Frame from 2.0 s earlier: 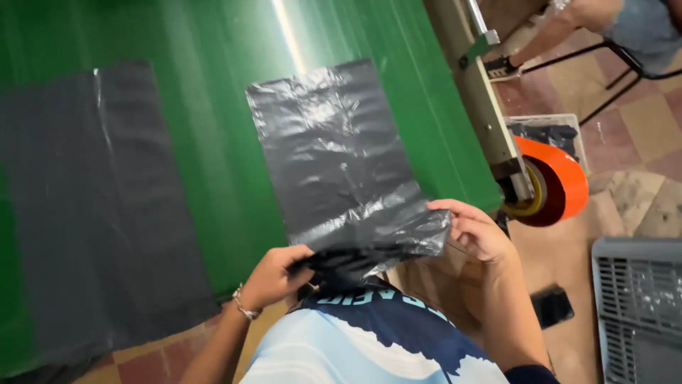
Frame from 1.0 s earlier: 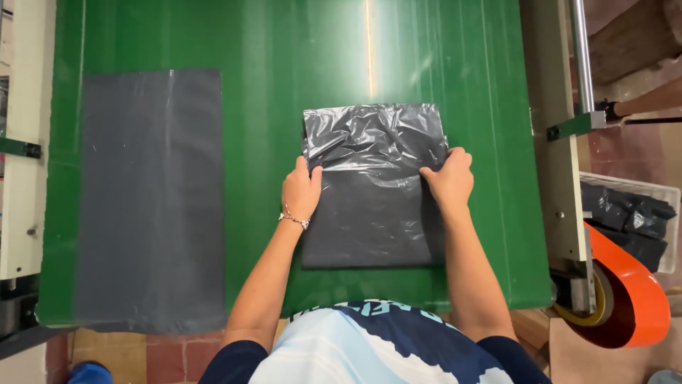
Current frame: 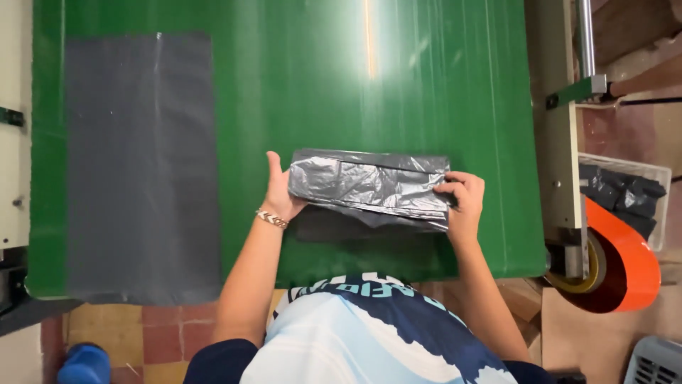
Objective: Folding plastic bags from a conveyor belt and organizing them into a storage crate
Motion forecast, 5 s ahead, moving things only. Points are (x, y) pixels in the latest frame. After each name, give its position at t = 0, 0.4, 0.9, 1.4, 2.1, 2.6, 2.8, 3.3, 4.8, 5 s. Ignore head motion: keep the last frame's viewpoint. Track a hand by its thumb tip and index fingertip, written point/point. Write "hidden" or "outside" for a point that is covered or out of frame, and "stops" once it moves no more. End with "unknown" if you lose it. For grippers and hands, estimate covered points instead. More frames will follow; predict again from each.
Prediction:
black plastic bag: (369, 194) (371, 194) (373, 186) (373, 187) (370, 193) (376, 209) (374, 211) (388, 218) (416, 212) (416, 212)
black plastic bag: (142, 165) (142, 165) (142, 165) (142, 165) (142, 165) (142, 165) (142, 165) (142, 165) (120, 167) (137, 141)
left hand: (271, 154)/(321, 156) (307, 213)/(303, 170) (300, 187)/(308, 187) (316, 212)/(317, 197) (353, 229)/(347, 234) (376, 245)/(369, 197) (347, 258)/(342, 203) (360, 277)/(354, 272) (19, 268)/(20, 260) outside
right hand: (433, 190)/(437, 190) (450, 201)/(434, 186) (442, 179)/(443, 179) (445, 195)/(435, 187) (402, 157)/(406, 152) (403, 206)/(401, 204) (408, 222)/(408, 205) (349, 268)/(349, 245) (183, 257)/(182, 249) (179, 134)/(182, 133)

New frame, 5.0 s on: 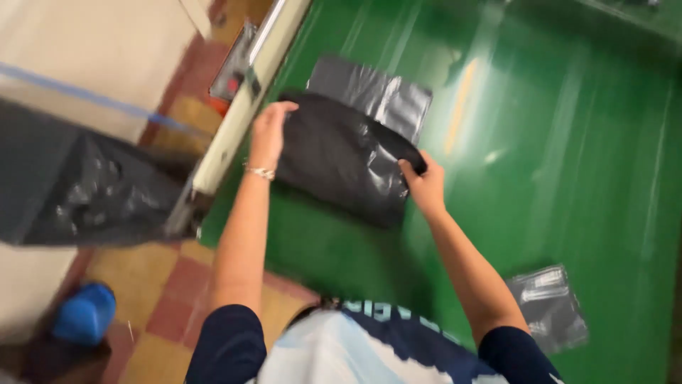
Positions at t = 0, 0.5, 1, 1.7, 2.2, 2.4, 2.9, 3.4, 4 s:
black plastic bag: (548, 309) (548, 309) (548, 309) (548, 309) (548, 309) (548, 309) (548, 309) (522, 292) (542, 338)
black plastic bag: (346, 149) (358, 127) (346, 142) (345, 178) (366, 184) (366, 187) (512, 295) (543, 310) (570, 357)
left hand: (282, 105)/(294, 104) (328, 88)/(325, 63) (281, 78)/(307, 99) (311, 217)/(308, 215) (355, 170)/(339, 162) (354, 166)/(349, 154) (506, 270)/(494, 257) (542, 284)/(531, 269) (584, 348)/(590, 337)
right hand: (403, 162)/(407, 163) (400, 106)/(419, 89) (389, 179)/(384, 176) (315, 216)/(310, 201) (375, 200)/(371, 197) (369, 196)/(365, 198) (531, 326)/(580, 335) (566, 344)/(608, 343) (584, 369)/(666, 373)

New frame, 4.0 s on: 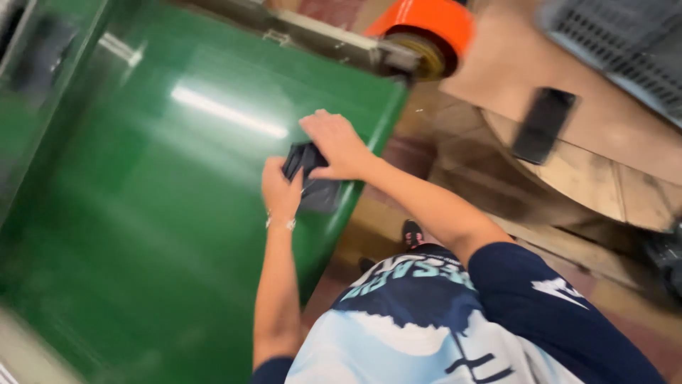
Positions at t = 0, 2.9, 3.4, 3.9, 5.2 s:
black plastic bag: (313, 176) hidden hidden hidden (562, 180)
black plastic bag: hidden outside outside outside (211, 210)

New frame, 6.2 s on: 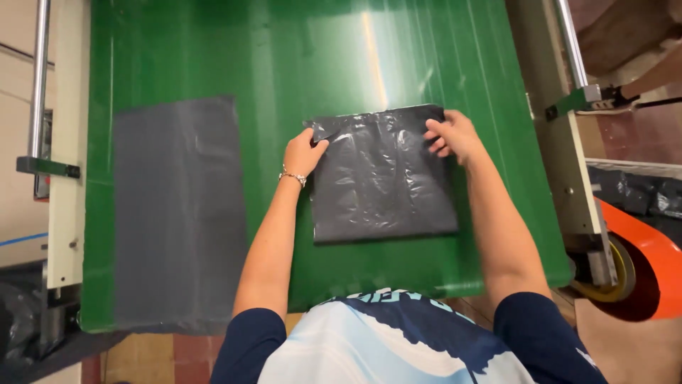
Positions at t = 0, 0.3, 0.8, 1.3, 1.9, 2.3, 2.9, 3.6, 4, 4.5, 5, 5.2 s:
black plastic bag: (382, 176) (378, 174) (368, 193) (369, 204) (366, 209) (383, 224) (405, 218) stops
black plastic bag: (179, 213) (179, 213) (179, 213) (179, 213) (179, 213) (179, 213) (179, 213) (178, 214) (181, 215) (214, 153) (213, 150) (206, 154)
left hand: (327, 143)/(315, 145) (318, 143)/(305, 136) (290, 152)/(331, 163) (323, 198)/(306, 178) (335, 245)/(325, 206) (357, 258)/(350, 252) (385, 196)/(373, 196) (210, 269)/(194, 250) (180, 256)/(196, 251) (118, 147)/(129, 154) (117, 148)/(100, 144) (137, 146)/(139, 144)
right hand: (429, 117)/(440, 112) (416, 129)/(424, 103) (428, 180)/(423, 176) (429, 224)/(424, 209) (411, 202)/(427, 170) (359, 263)/(353, 248) (428, 240)/(430, 236) (232, 317)/(200, 322) (203, 305)/(209, 302) (217, 114)/(227, 118) (217, 108)/(225, 93) (212, 107)/(216, 94)

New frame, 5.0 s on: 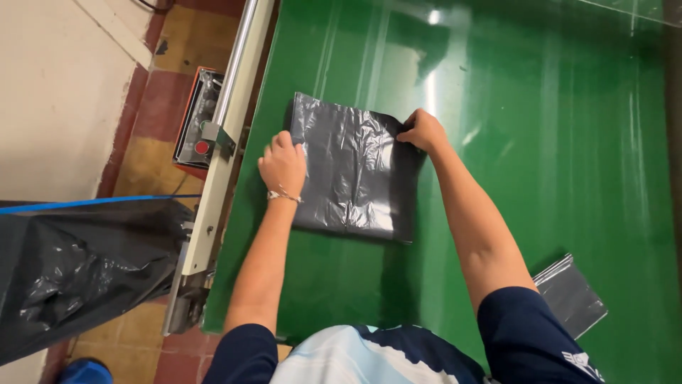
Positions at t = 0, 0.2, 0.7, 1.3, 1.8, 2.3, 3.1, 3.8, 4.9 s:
black plastic bag: (569, 297) (569, 297) (569, 297) (569, 297) (569, 297) (569, 297) (560, 302) (543, 302) hidden
black plastic bag: (354, 169) (351, 173) (345, 204) (341, 200) (365, 245) (365, 211) (555, 296) (535, 291) outside
left hand: (302, 151)/(291, 143) (341, 161)/(338, 158) (274, 163)/(284, 162) (303, 230)/(298, 229) (365, 246)/(361, 261) (365, 209)/(349, 200) (574, 291)/(556, 281) (561, 295)/(559, 287) outside
right hand: (399, 139)/(409, 125) (401, 137)/(407, 125) (394, 233)/(393, 236) (388, 231)/(387, 227) (359, 299)/(356, 290) (391, 233)/(384, 234) (604, 328)/(644, 331) (579, 326)/(636, 318) outside

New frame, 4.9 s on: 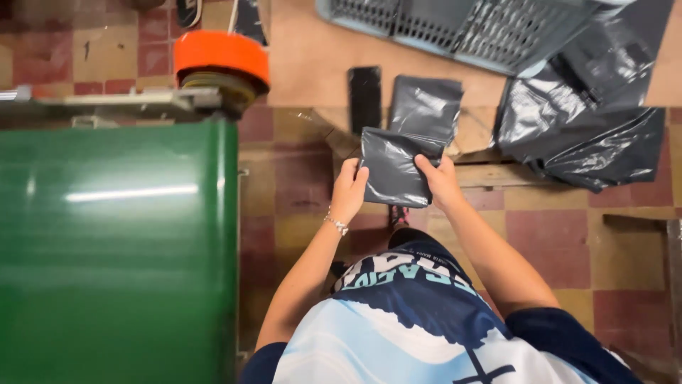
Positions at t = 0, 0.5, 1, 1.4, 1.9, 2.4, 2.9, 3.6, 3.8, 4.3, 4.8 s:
black plastic bag: (400, 167) (430, 104) (427, 103) (426, 112) (422, 117) hidden hidden hidden hidden hidden hidden
left hand: (366, 167)/(361, 160) (403, 109)/(392, 94) (439, 108)/(436, 74) (443, 110)/(435, 78) (414, 159)/(408, 139) (294, 300)/(294, 295) outside outside outside outside outside
right hand: (413, 152)/(415, 150) (449, 80)/(449, 83) (443, 89)/(454, 86) (450, 96)/(460, 97) (436, 101)/(445, 105) (299, 243)/(298, 240) (245, 311)/(226, 308) (203, 339)/(182, 343) (187, 325)/(165, 328) (186, 264)/(170, 263) (179, 283)/(162, 282)

